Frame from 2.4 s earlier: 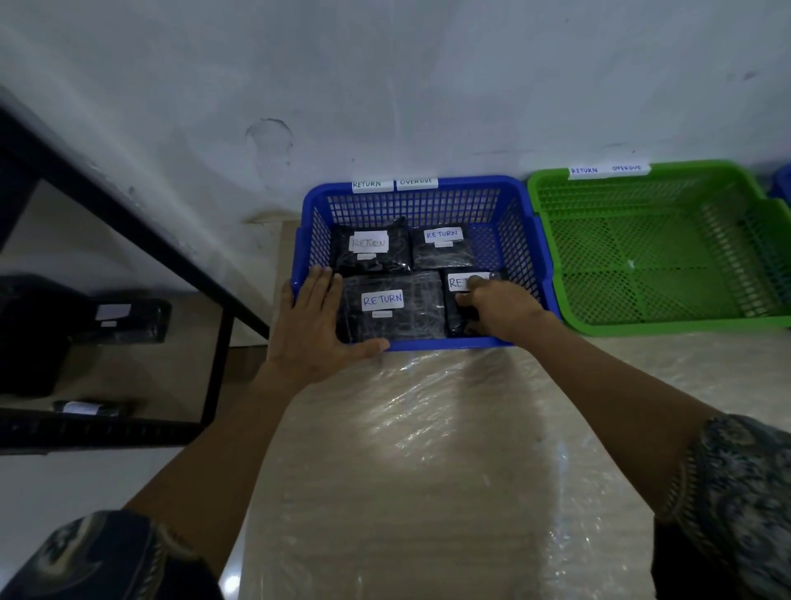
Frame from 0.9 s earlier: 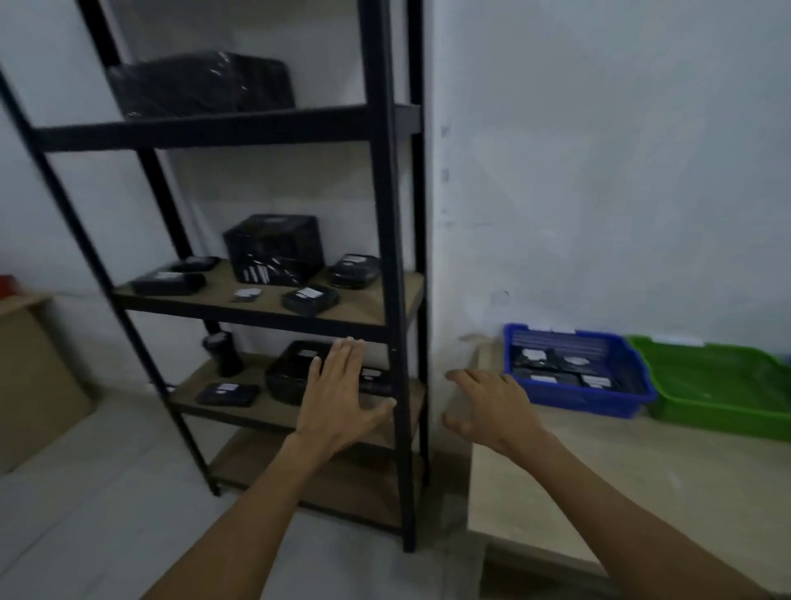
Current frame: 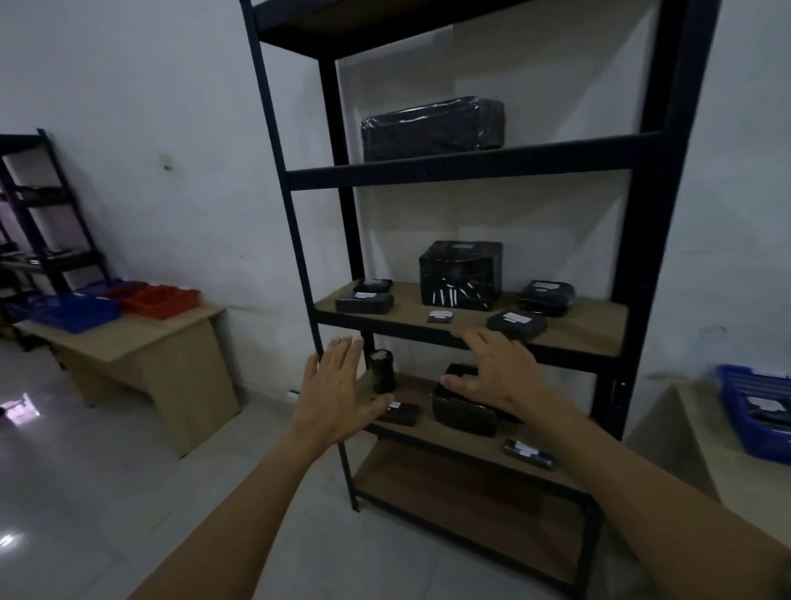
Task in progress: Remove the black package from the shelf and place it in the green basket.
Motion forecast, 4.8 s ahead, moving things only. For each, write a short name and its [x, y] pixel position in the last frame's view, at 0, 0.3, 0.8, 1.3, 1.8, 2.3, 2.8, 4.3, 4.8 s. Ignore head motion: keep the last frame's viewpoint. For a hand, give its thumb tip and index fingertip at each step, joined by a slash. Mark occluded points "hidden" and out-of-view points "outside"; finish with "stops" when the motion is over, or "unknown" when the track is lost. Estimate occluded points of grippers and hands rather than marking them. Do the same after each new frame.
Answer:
long black box package: [363, 302] [363, 302] [363, 302] [363, 302] [365, 305] [367, 312] [419, 349] outside outside
left hand: [395, 390]/[359, 331] [339, 363]/[316, 322] [333, 324]/[316, 298] [343, 324]/[334, 295] [346, 321]/[341, 301] [343, 322]/[339, 304] [393, 369]/[395, 343] outside outside
right hand: [439, 374]/[453, 324] [384, 354]/[399, 313] [363, 319]/[374, 292] [364, 313]/[381, 284] [371, 316]/[382, 298] [373, 324]/[387, 300] [428, 371]/[450, 331] outside outside

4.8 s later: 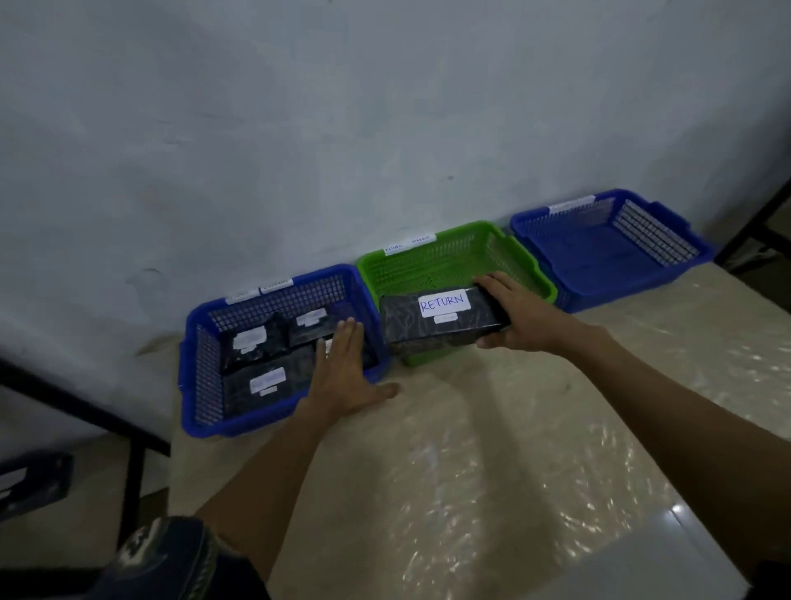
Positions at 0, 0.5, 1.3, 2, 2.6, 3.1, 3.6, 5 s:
long black box package: [442, 317] [434, 281] [412, 288] stops
left hand: [400, 383]/[357, 319] [430, 320]/[371, 281] [406, 327]/[371, 278] [407, 309]/[358, 276] [369, 475]/[288, 417] outside unknown
right hand: [476, 347]/[472, 276] [462, 297]/[452, 251] [435, 295]/[427, 262] [425, 291]/[424, 256] [414, 378]/[407, 343] outside unknown

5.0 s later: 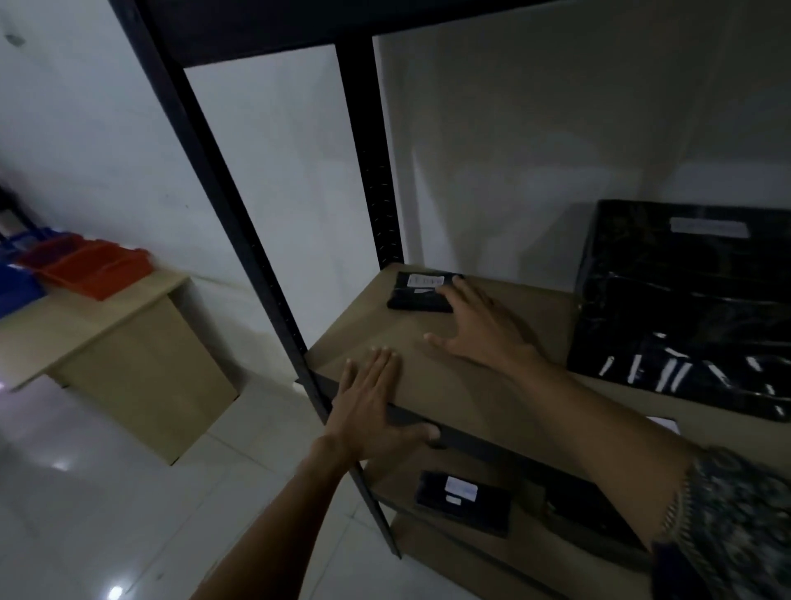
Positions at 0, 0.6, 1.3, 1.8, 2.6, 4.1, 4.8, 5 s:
flat black RETURN package: [424, 292] [420, 298] [456, 362] [487, 443] outside hidden hidden hidden
left hand: [439, 427]/[396, 343] [436, 424]/[400, 359] [433, 423]/[393, 355] [429, 429]/[393, 358] outside unknown
right hand: [423, 336]/[438, 283] [413, 322]/[429, 283] [448, 390]/[467, 353] [481, 494]/[504, 429] outside unknown

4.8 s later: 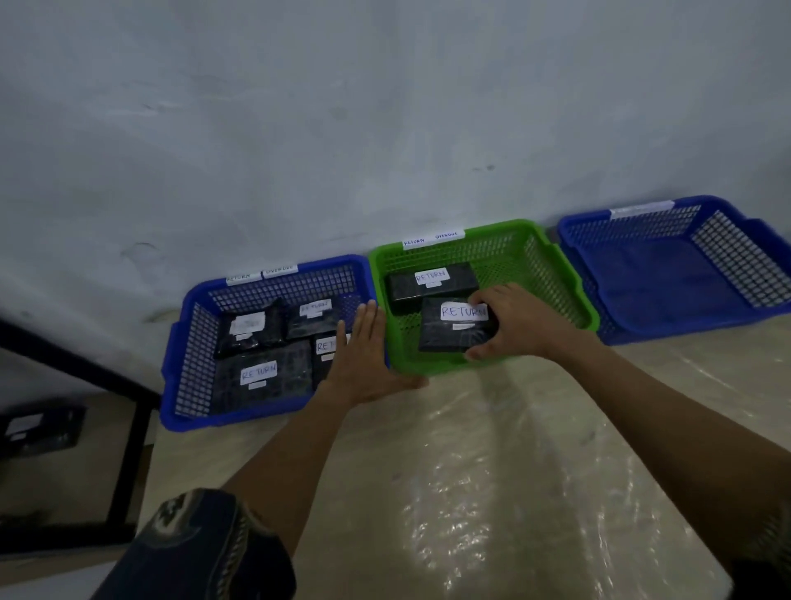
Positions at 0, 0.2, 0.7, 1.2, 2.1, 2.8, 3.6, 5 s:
flat black RETURN package: [456, 323] [451, 319] [433, 339] [426, 338] stops
left hand: [431, 381]/[381, 302] [436, 372]/[383, 296] [442, 375]/[383, 300] [442, 374]/[383, 300] [354, 426]/[289, 349] outside unknown
right hand: [463, 355]/[469, 298] [458, 345]/[459, 295] [444, 363]/[437, 317] [436, 366]/[429, 320] [380, 408]/[379, 334] outside unknown

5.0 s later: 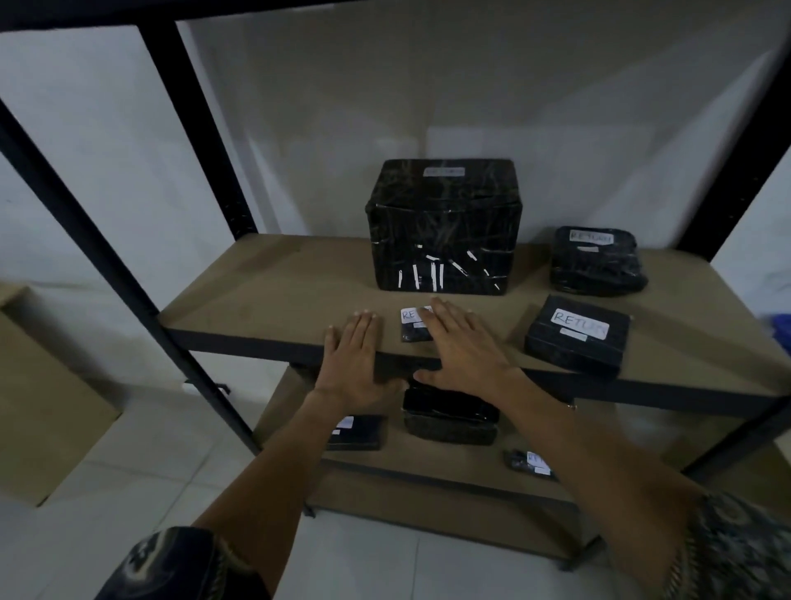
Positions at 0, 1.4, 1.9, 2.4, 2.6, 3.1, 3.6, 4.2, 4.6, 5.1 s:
tiny thin black packet: [418, 324] [511, 401] outside outside outside outside outside outside outside outside
left hand: [411, 376]/[375, 313] [475, 421]/[455, 350] outside outside outside outside outside outside outside outside
right hand: [413, 368]/[421, 298] [543, 441]/[525, 403] outside outside outside outside outside outside outside outside

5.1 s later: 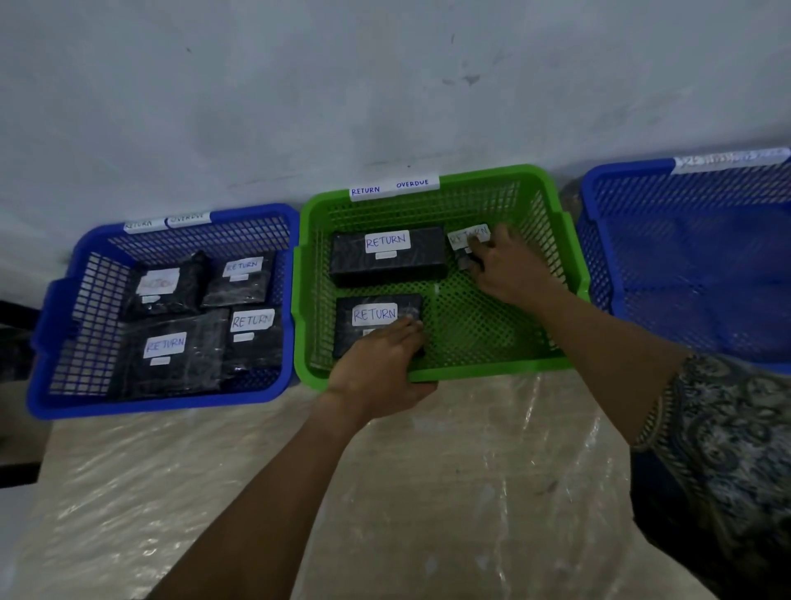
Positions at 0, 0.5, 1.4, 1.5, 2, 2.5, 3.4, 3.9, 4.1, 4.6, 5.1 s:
left hand: [439, 374]/[433, 318] [439, 375]/[428, 312] [372, 435]/[332, 316] [314, 473]/[276, 340] outside unknown
right hand: [473, 262]/[477, 234] [469, 252]/[475, 233] [418, 336]/[444, 275] [386, 376]/[417, 305] outside unknown

